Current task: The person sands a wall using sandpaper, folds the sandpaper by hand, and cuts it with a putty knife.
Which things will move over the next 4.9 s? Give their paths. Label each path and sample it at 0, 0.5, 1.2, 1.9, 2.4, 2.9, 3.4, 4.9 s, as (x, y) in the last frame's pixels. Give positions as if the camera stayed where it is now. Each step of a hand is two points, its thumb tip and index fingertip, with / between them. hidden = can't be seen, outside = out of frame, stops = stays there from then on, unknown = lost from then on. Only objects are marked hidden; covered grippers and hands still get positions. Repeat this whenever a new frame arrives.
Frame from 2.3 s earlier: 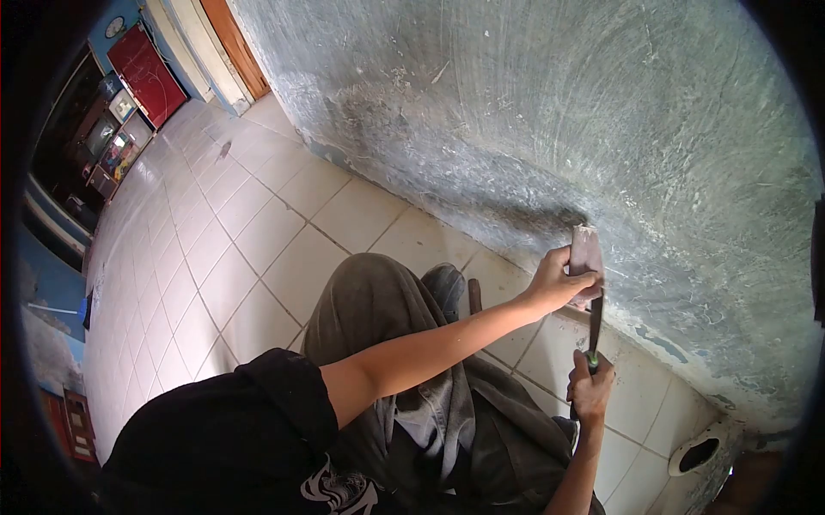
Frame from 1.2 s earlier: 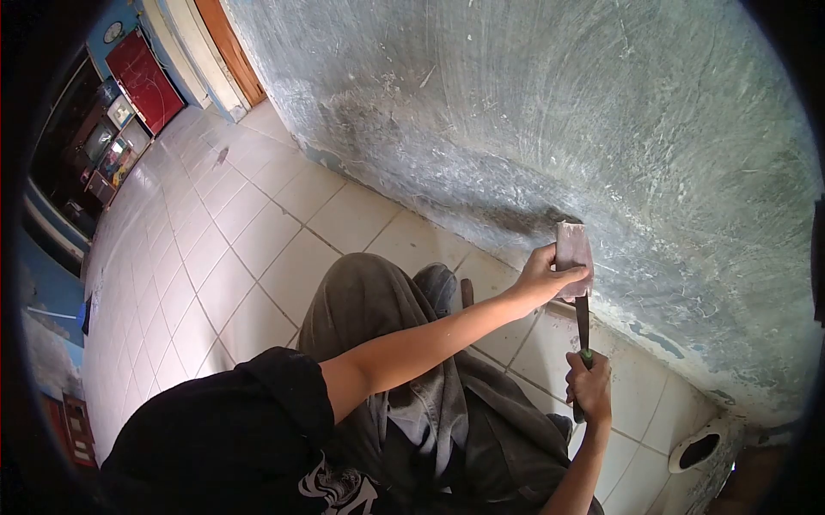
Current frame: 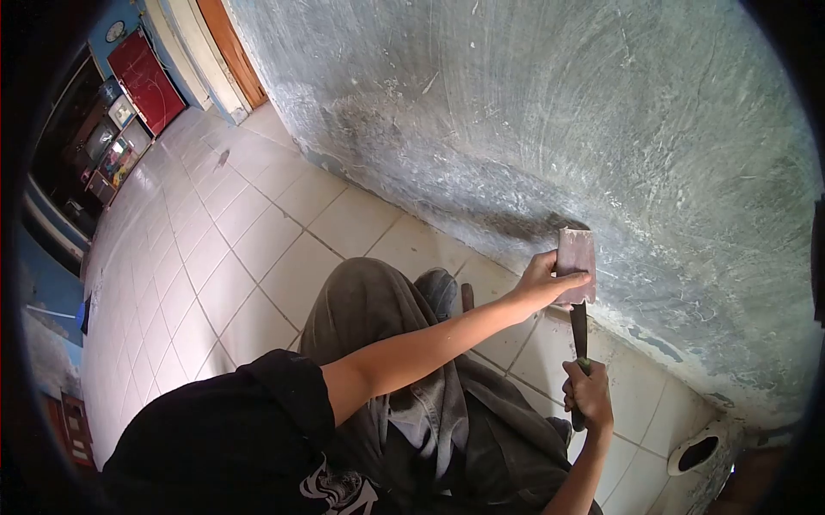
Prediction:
reddish-brown sandpaper: (576, 264) (573, 265) (590, 303) (564, 295) (563, 296) (553, 296) (552, 292) hidden
putty knife with green-black handle: (581, 360) (575, 356) (612, 354) (584, 329) (579, 330) (569, 337) (570, 335) (565, 315)
left hand: (588, 278)/(583, 269) (585, 277)/(581, 270) (596, 323)/(589, 319) (546, 318)/(545, 323) (534, 314)/(533, 319) (534, 322)/(534, 327) (525, 314)/(522, 319) (525, 293)/(532, 278)
right hand: (566, 365)/(568, 383) (560, 356)/(560, 376) (589, 341)/(587, 357) (571, 339)/(580, 335) (568, 344)/(574, 332) (563, 343)/(572, 337) (565, 346)/(572, 340) (563, 334)/(564, 331)

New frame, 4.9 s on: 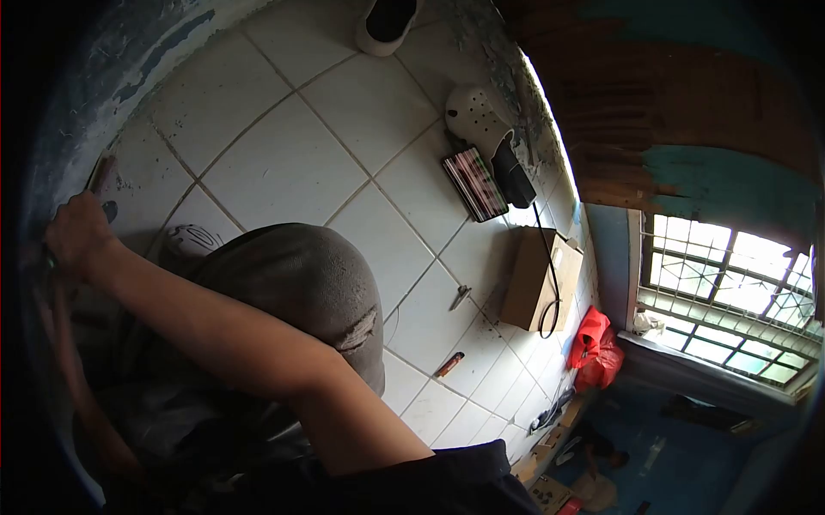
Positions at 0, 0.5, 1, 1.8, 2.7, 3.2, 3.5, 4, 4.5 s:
putty knife with green-black handle: (50, 259) (49, 266) (48, 270) (57, 263) (53, 245) (50, 247) (47, 251) (49, 229) hidden
left hand: (53, 283)/(47, 264) (62, 288)/(49, 275) (51, 295)/(44, 280) (57, 294)/(52, 282) (53, 288)/(48, 272) (49, 285)/(42, 269) (47, 285)/(42, 269) (51, 276)/(45, 261) (53, 291)/(51, 279)
right hand: (67, 256)/(69, 248) (69, 287)/(69, 255) (64, 280)/(68, 253) (68, 283)/(76, 248) (65, 268)/(74, 235) (64, 274)/(73, 250) (58, 284)/(65, 254) (59, 266)/(67, 247) (62, 288)/(72, 273)

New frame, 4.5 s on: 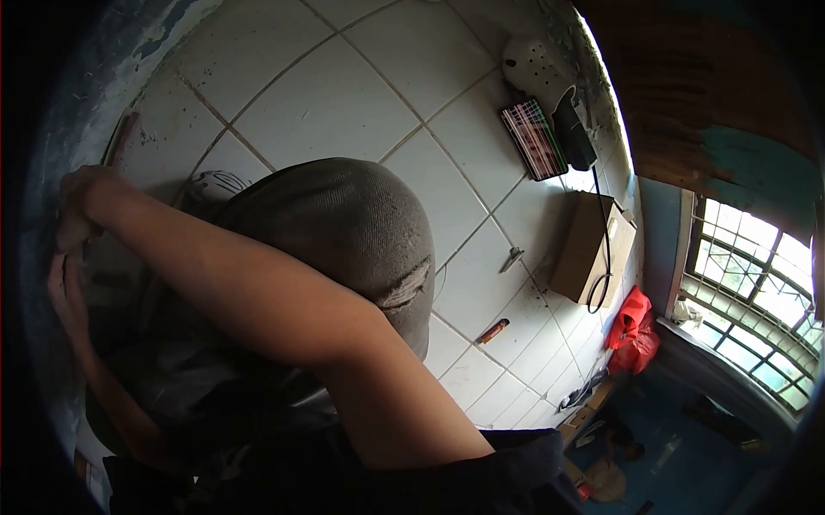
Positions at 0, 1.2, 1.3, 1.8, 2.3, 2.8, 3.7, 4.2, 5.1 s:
reddish-brown sandpaper: hidden (67, 297) (66, 298) (55, 240) hidden (47, 222) (39, 228) hidden hidden
putty knife with green-black handle: hidden (58, 249) (57, 250) (55, 197) (61, 196) (78, 189) (72, 201) (69, 193) (55, 198)
left hand: (70, 256)/(68, 244) (67, 293)/(68, 285) (64, 292)/(67, 285) (53, 251)/(60, 245) (55, 259)/(58, 231) (70, 231)/(65, 223) (45, 228)/(49, 211) unknown
right hand: (75, 249)/(86, 233) (57, 286)/(63, 276) (55, 287)/(60, 278) (49, 228)/(64, 207) (62, 223)/(79, 176) (74, 211)/(90, 178) (48, 194)/(89, 204) (54, 199)/(92, 200) (43, 205)/(73, 186)

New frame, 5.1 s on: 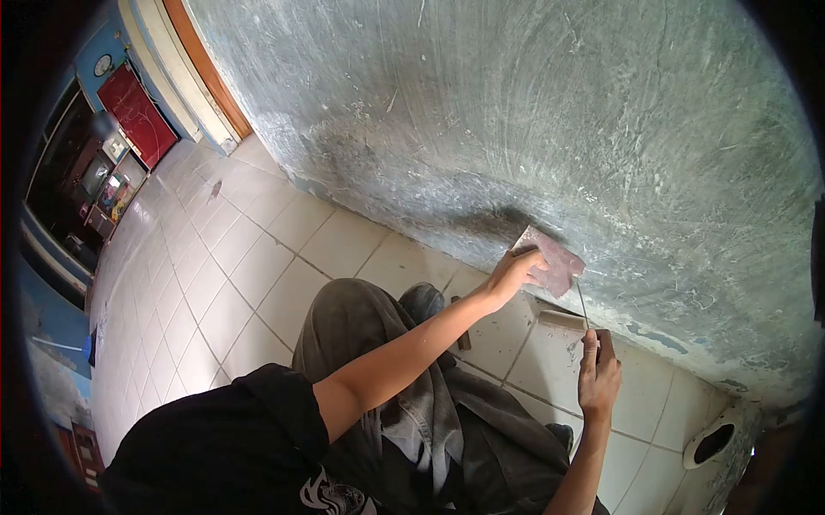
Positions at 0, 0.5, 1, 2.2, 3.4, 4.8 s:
reddish-brown sandpaper: (549, 261) (549, 267) (549, 269) (546, 271) (546, 276) (540, 283)
putty knife with green-black handle: (589, 335) (586, 340) (585, 340) (573, 339) (577, 335) (562, 343)
left hand: (542, 258)/(546, 263) (543, 263)/(543, 266) (545, 265)/(547, 270) (554, 271)/(552, 262) (560, 274)/(558, 268) (548, 289)/(542, 289)
right hand: (596, 331)/(589, 347) (593, 337)/(584, 358) (587, 339)/(581, 357) (578, 341)/(570, 365) (583, 336)/(575, 359) (565, 343)/(557, 367)

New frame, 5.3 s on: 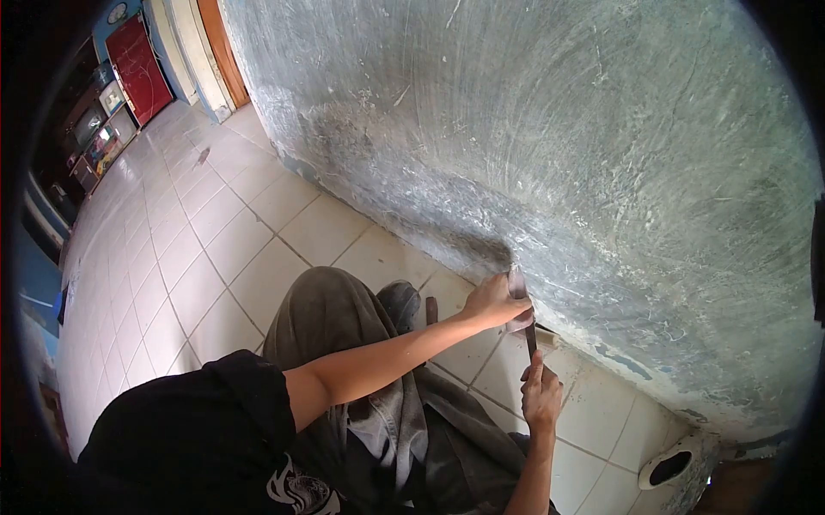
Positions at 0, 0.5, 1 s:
putty knife with green-black handle: (534, 357) (565, 359) (564, 367)
left hand: (526, 302)/(517, 302) (514, 315)/(511, 294) (542, 308)/(540, 302)
right hand: (540, 355)/(527, 380) (586, 345)/(555, 363) (574, 351)/(553, 373)

